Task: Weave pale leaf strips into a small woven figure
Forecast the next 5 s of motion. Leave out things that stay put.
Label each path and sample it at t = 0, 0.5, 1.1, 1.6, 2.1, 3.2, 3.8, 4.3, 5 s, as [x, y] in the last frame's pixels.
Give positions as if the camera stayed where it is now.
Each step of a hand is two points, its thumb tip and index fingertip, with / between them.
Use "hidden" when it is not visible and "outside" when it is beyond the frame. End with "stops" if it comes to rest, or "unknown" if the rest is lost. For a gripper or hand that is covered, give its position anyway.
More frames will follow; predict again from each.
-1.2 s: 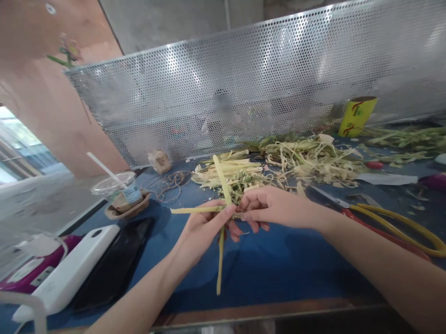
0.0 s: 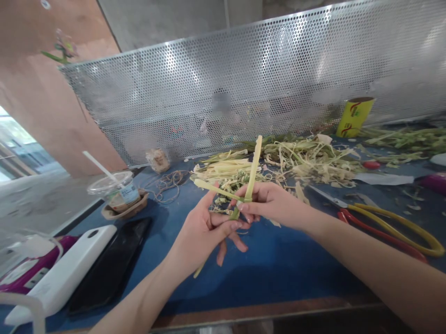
pale green woven leaf-strip figure: [241, 206] [242, 211] [236, 198] [228, 211] [230, 206] [237, 212] [236, 216] [236, 217] [246, 217]
left hand: [245, 220]/[215, 183] [223, 198]/[232, 193] [203, 189]/[223, 187] [243, 209]/[238, 211] [237, 211]/[233, 186] [248, 220]/[245, 215] [245, 216]/[243, 223] [243, 217]/[241, 231] [247, 229]/[229, 187]
right hand: [239, 206]/[235, 206] [235, 211]/[243, 220] [244, 189]/[227, 194] [243, 204]/[231, 179] [242, 204]/[229, 194] [241, 214]/[244, 194] [247, 217]/[250, 227] [252, 213]/[255, 225] [245, 226]/[240, 213]

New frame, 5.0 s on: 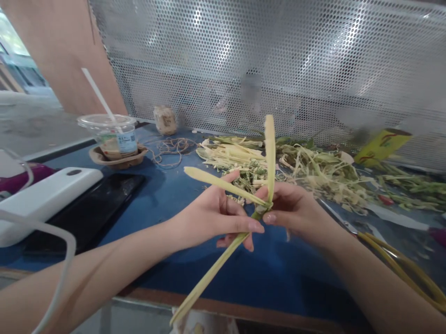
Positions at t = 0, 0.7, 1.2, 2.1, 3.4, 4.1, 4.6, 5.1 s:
pale green woven leaf-strip figure: [262, 210] [256, 203] [256, 204] [256, 206] [261, 193] [256, 209] [253, 201] [249, 196]
left hand: [265, 224]/[244, 171] [263, 219]/[237, 166] [261, 217]/[265, 216] [262, 205]/[270, 215] [258, 202]/[247, 166] [250, 187]/[248, 192] [242, 177]/[239, 187] [254, 196]/[254, 203]
right hand: [263, 220]/[260, 203] [254, 203]/[257, 196] [269, 187]/[265, 182] [272, 184]/[274, 190] [262, 191]/[259, 193] [252, 201]/[253, 214] [258, 188]/[251, 200] [257, 202]/[258, 193]

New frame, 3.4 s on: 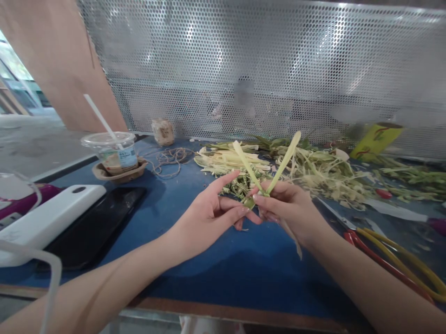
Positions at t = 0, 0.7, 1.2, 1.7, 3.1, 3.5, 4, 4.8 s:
pale green woven leaf-strip figure: [255, 198] [250, 213] [248, 205] [244, 201] [243, 195] [240, 197] [234, 195] [244, 198]
left hand: [252, 206]/[242, 172] [244, 192]/[243, 198] [236, 183]/[234, 193] [248, 201]/[249, 208] [245, 193]/[246, 189] [248, 203]/[246, 183] [240, 194]/[237, 185] [250, 204]/[248, 207]
right hand: [255, 196]/[253, 197] [246, 206]/[248, 218] [251, 193]/[246, 205] [252, 206]/[253, 197] [253, 195]/[256, 197] [248, 199]/[259, 202] [261, 201]/[245, 193] [256, 198]/[237, 180]

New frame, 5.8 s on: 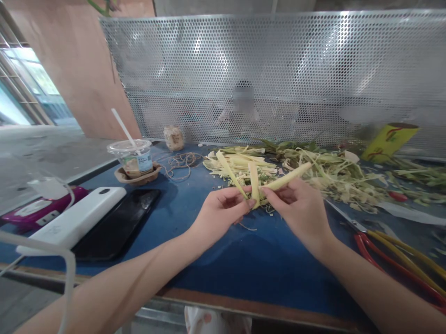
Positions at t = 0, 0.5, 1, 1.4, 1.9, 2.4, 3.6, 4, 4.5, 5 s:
pale green woven leaf-strip figure: [256, 199] [255, 206] [255, 204] [265, 218] [258, 207] [261, 203] [254, 203] [257, 201] [260, 212] [271, 193]
left hand: [260, 200]/[260, 198] [263, 208]/[260, 211] [259, 199]/[255, 221] [270, 216]/[265, 230] [260, 214]/[264, 200] [262, 218]/[267, 197] [259, 212]/[260, 198] [258, 213]/[250, 183] [257, 216]/[232, 174] [264, 230]/[241, 180]
right hand: [266, 189]/[268, 191] [262, 204]/[262, 206] [265, 206]/[261, 210] [272, 206]/[256, 205] [274, 208]/[258, 210] [276, 206]/[262, 207] [266, 210]/[250, 196] [250, 222]/[247, 198] [255, 225]/[246, 212] [261, 197]/[263, 190]

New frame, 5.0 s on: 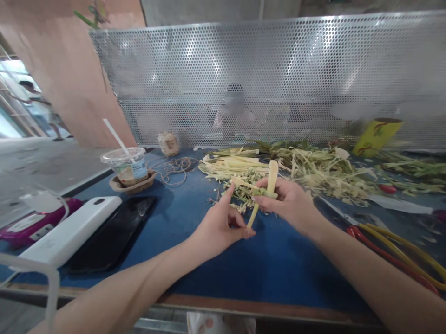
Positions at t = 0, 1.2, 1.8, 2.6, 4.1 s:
pale green woven leaf-strip figure: [263, 194] [250, 200] [254, 204] [243, 208] [246, 202]
left hand: [259, 230]/[235, 182] [251, 194]/[250, 181] [252, 201]/[256, 225] [258, 213]/[247, 206] [235, 189]/[242, 192]
right hand: [253, 198]/[255, 191] [254, 188]/[239, 198] [256, 194]/[245, 187] [255, 191]/[248, 201] [244, 207]/[245, 209]

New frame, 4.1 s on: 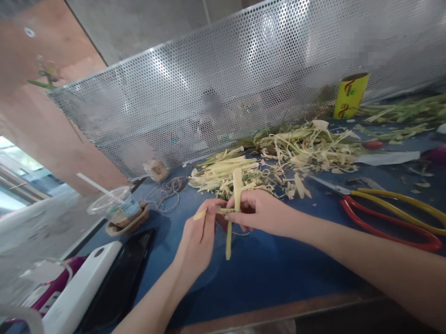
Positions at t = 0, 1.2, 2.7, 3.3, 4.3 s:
pale green woven leaf-strip figure: [232, 212] [232, 202] [219, 212] [227, 212] [234, 213]
left hand: [217, 203]/[228, 202] [238, 218]/[227, 191] [224, 209]/[227, 214] [227, 215]/[213, 185] [226, 207]/[230, 191]
right hand: [229, 220]/[232, 220] [235, 187]/[235, 189] [241, 215]/[250, 230] [257, 244]/[224, 216] [228, 214]/[237, 216]

